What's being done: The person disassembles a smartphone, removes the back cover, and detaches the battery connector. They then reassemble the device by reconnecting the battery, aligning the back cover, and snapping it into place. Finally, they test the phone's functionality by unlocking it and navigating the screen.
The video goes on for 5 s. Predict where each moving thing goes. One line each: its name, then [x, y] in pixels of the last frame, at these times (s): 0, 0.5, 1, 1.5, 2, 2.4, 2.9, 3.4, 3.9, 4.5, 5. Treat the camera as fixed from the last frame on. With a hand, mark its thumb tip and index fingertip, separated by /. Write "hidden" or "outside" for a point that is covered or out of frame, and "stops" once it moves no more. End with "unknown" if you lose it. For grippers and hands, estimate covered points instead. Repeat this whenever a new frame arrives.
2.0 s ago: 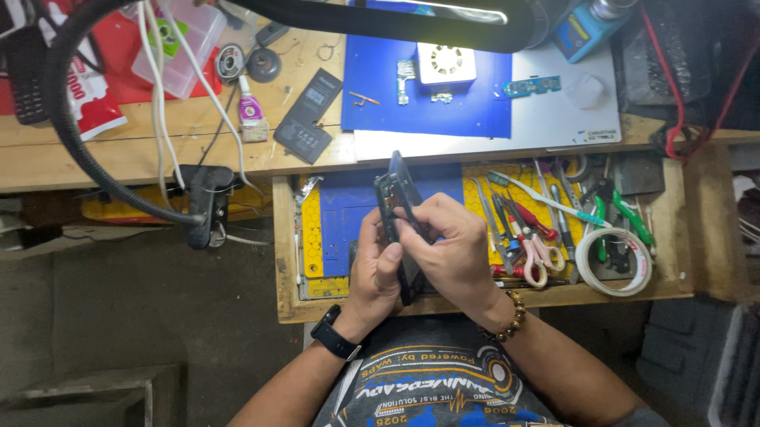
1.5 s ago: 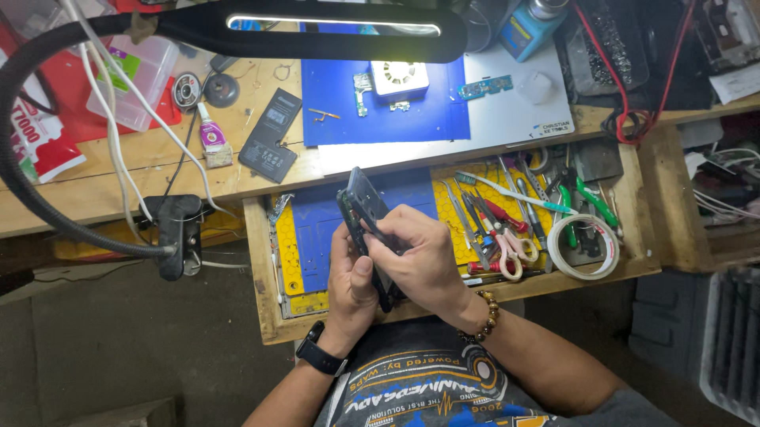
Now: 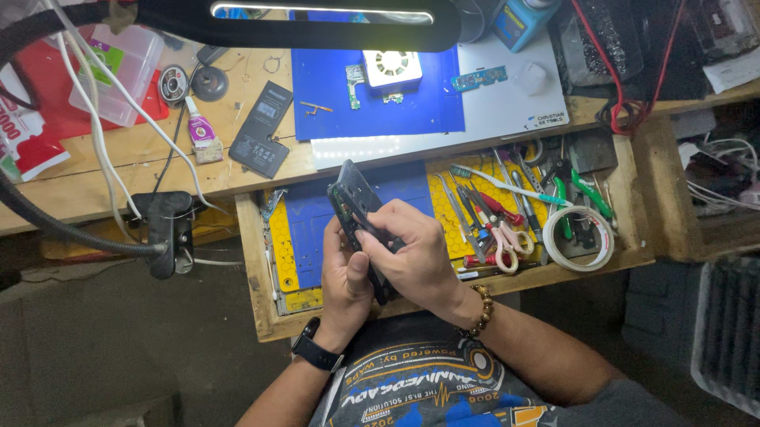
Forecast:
left hand: [358, 261]/[357, 213] [353, 244]/[355, 212] [351, 246]/[356, 214] [347, 245]/[357, 212] [349, 249]/[358, 212] [352, 249]/[359, 214] [352, 249]/[357, 212] [352, 251]/[357, 212] [353, 252]/[359, 217] [341, 244]/[342, 204] [335, 234]/[349, 205]
right hand: [362, 233]/[360, 222] [360, 236]/[357, 217] [360, 233]/[355, 218] [363, 232]/[359, 217] [364, 225]/[364, 213] [363, 224]/[364, 214] [363, 226]/[362, 215] [360, 228]/[359, 217] [364, 238]/[363, 227] [360, 249]/[356, 219] [377, 287]/[391, 222]

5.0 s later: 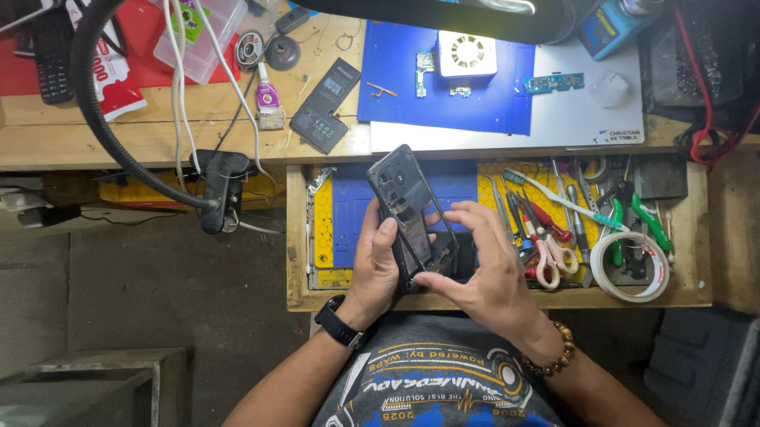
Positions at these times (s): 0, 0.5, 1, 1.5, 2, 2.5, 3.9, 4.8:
black smartphone: [403, 225] [398, 221] [401, 221] [405, 218] [405, 218] [406, 217] [414, 202] [409, 219]
left hand: [388, 217]/[403, 190] [372, 221]/[398, 185] [375, 224]/[400, 186] [379, 220]/[397, 183] [378, 222]/[398, 183] [382, 221]/[400, 183] [411, 217]/[354, 163] [383, 227]/[389, 212]
right hand: [420, 277]/[448, 214] [417, 282]/[437, 216] [411, 286]/[432, 216] [405, 287]/[428, 217] [405, 287]/[426, 219] [405, 288]/[424, 221] [461, 241]/[453, 211] [461, 232]/[429, 211]

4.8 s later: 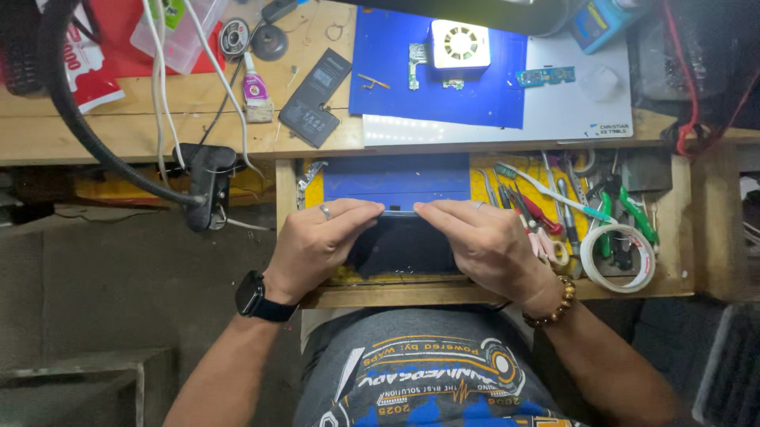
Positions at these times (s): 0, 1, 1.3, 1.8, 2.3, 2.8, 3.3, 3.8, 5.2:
black smartphone: [399, 215] [390, 216] [394, 201] [402, 185] [412, 195] [410, 197] [416, 194] [419, 193] [441, 198]
left hand: [373, 223]/[379, 208] [375, 224]/[372, 197] [353, 205]/[354, 184] [363, 193]/[365, 172] [380, 206]/[381, 186] [391, 210]/[394, 186] [392, 206]/[395, 180] [404, 206]/[409, 178] [432, 212]/[434, 189]
right hand: [451, 227]/[419, 207] [414, 220]/[413, 208] [428, 203]/[429, 190] [440, 189]/[437, 174] [440, 203]/[442, 175] [431, 202]/[429, 180] [435, 203]/[436, 179] [430, 206]/[433, 181] [454, 208]/[457, 191]

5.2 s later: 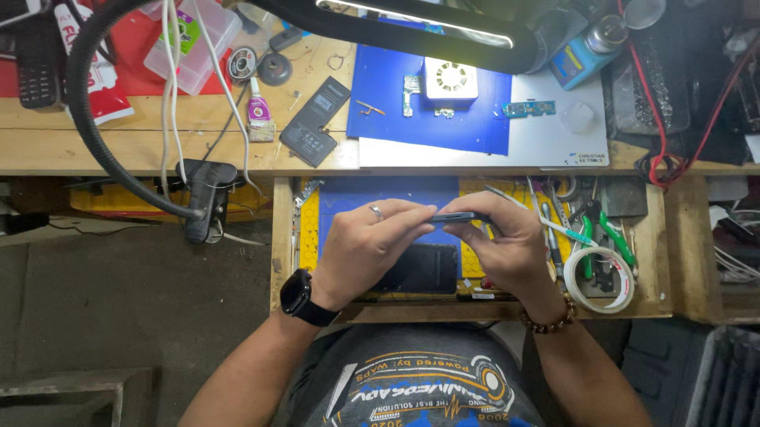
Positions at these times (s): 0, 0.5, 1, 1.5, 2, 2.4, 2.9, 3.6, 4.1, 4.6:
black smartphone: [437, 218] [427, 224] [404, 223] [407, 223] [418, 242] [414, 240] [402, 227] [411, 227] [408, 216] [417, 220]
left hand: [429, 231]/[431, 209] [417, 231]/[421, 221] [387, 230]/[387, 219] [370, 246]/[364, 202] [342, 231]/[352, 209] [351, 241]/[363, 223] [369, 239]/[373, 212] [395, 235]/[397, 218] [383, 225]/[386, 200] [407, 233]/[409, 210]
right hand: [449, 229]/[452, 212] [435, 234]/[439, 219] [420, 231]/[421, 217] [417, 241]/[417, 231] [427, 270]/[415, 261] [422, 265]/[413, 259] [436, 230]/[441, 217] [428, 230]/[424, 217] [436, 224]/[438, 212] [433, 229]/[436, 205]

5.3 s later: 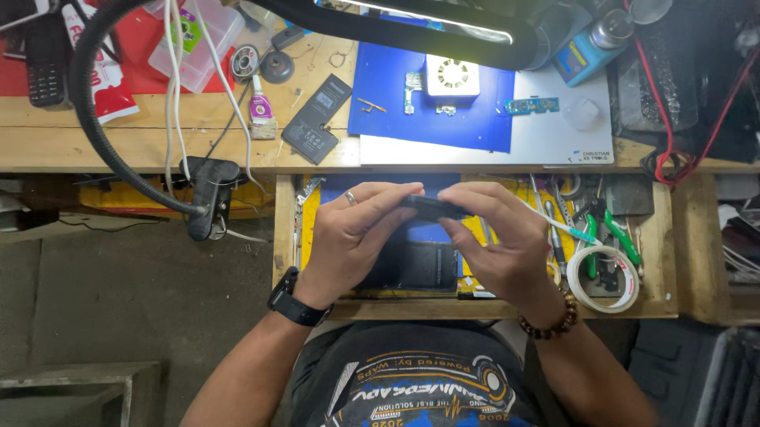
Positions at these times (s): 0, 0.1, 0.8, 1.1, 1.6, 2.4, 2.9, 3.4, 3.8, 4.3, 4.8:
black smartphone: [430, 208] [430, 208] [442, 208] [435, 211] [428, 212] [391, 213] [383, 213] [373, 215] [369, 214] stops
left hand: [407, 212]/[416, 185] [414, 216]/[424, 188] [418, 211]/[430, 186] [423, 218]/[430, 202] [414, 221]/[420, 199] [377, 222]/[380, 202] [374, 222]/[378, 203] [343, 225]/[346, 209] stops
right hand: [444, 221]/[452, 195] [437, 222]/[441, 196] [466, 213]/[472, 193] [445, 221]/[449, 199] [438, 219]/[441, 204] [406, 221]/[407, 208] [394, 220]/[394, 208] [399, 226]/[401, 208] [407, 222]/[391, 215] stops

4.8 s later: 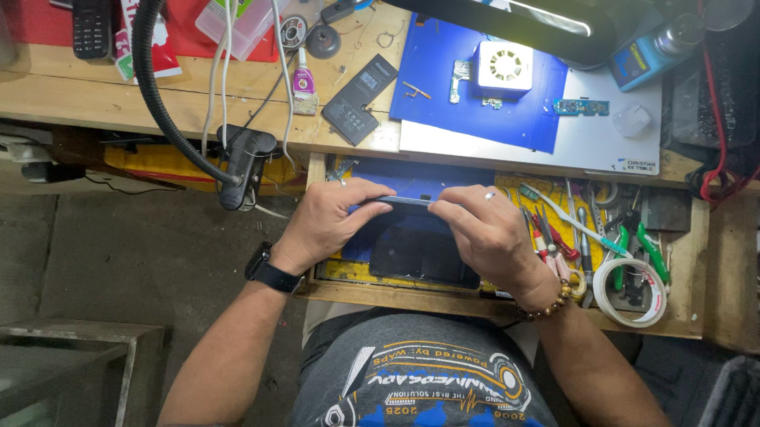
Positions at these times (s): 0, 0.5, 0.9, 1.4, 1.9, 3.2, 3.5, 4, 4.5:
black smartphone: [410, 202] [410, 201] [410, 200] [410, 201] [416, 204] [409, 220] [407, 222] stops
left hand: [386, 209]/[391, 194] [387, 208]/[390, 193] [387, 208]/[390, 193] [388, 209]/[391, 194] [382, 196]/[389, 179] [414, 242]/[370, 168] [417, 245]/[360, 166] [417, 247]/[363, 165] [420, 246]/[368, 166]
right hand: [450, 213]/[435, 205] [448, 213]/[436, 205] [446, 213]/[434, 205] [450, 213]/[434, 206] [447, 208]/[447, 188] [446, 225]/[443, 200] [442, 228]/[436, 202] stops

